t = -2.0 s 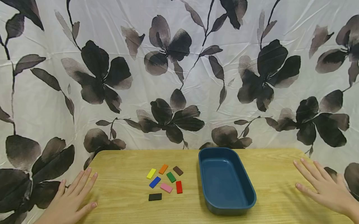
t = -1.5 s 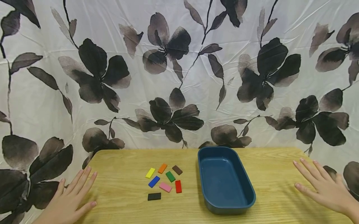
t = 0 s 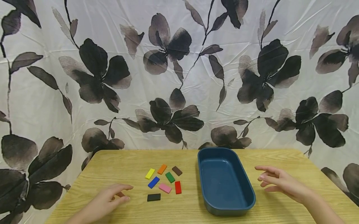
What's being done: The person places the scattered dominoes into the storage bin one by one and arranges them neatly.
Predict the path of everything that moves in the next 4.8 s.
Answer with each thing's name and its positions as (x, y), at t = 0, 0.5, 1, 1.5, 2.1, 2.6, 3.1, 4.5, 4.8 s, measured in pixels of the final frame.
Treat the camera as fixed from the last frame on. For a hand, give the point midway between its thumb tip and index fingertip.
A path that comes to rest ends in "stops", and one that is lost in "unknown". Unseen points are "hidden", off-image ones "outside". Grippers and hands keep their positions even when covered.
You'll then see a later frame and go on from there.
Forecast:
black domino: (154, 197) (154, 197) (154, 197) (155, 197) (154, 198) (156, 194) (161, 190) (175, 171) (178, 170)
left hand: (128, 191) (145, 194) (148, 197) (149, 197) (148, 197) (151, 195) (154, 190) (167, 170) (170, 169)
right hand: (253, 172) (244, 176) (239, 178) stops

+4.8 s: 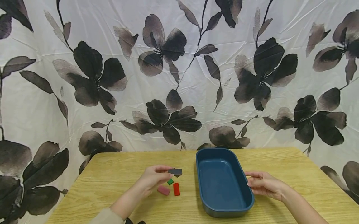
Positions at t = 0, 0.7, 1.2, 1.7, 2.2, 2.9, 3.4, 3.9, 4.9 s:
black domino: (175, 172) (185, 168) (192, 161) (206, 155) (215, 152) (224, 159) (226, 166) (223, 170) (223, 171)
left hand: (168, 170) (177, 165) (184, 159) (198, 152) (206, 151) (216, 156) (218, 163) (216, 164) (187, 144)

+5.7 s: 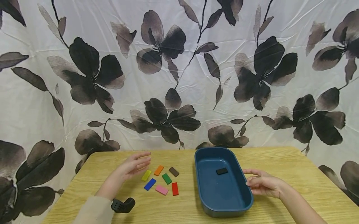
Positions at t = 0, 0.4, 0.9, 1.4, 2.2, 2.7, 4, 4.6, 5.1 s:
yellow domino: (146, 175) (146, 175) (146, 176) (146, 172) (152, 164) (156, 165) (183, 164) (193, 163) (203, 159)
left hand: (146, 155) (142, 169) (143, 176) (143, 172) (149, 164) (153, 164) (179, 163) (189, 163) (199, 158)

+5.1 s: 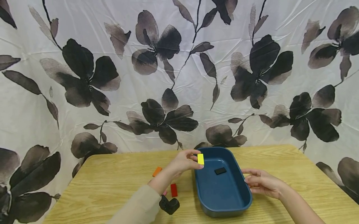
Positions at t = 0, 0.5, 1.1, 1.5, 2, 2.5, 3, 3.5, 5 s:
yellow domino: (201, 159) (211, 151) (217, 149) (219, 156) (213, 160) (213, 163) stops
left hand: (197, 159) (206, 151) (213, 149) (214, 155) (209, 160) (208, 161) (208, 162) (210, 160) (165, 161)

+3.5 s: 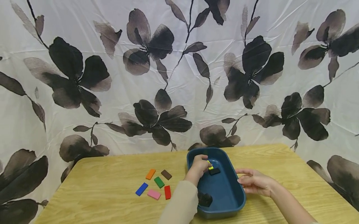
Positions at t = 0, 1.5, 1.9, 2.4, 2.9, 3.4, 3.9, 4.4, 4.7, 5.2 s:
blue domino: (141, 189) (141, 189) (141, 189) (141, 189) (142, 189) (141, 189) (141, 189) (146, 183) (150, 179) (158, 174)
left hand: (204, 160) (158, 163) (144, 177) (136, 181) (138, 189) (138, 190) (137, 189) (142, 182) (147, 179) (154, 174)

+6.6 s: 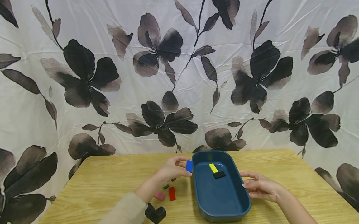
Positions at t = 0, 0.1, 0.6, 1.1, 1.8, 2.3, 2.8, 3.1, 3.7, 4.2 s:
blue domino: (190, 167) (191, 166) (199, 163) (203, 160) (207, 156) (212, 161) (211, 168) (210, 170) stops
left hand: (185, 166) (188, 166) (195, 163) (199, 159) (203, 155) (207, 160) (206, 168) stops

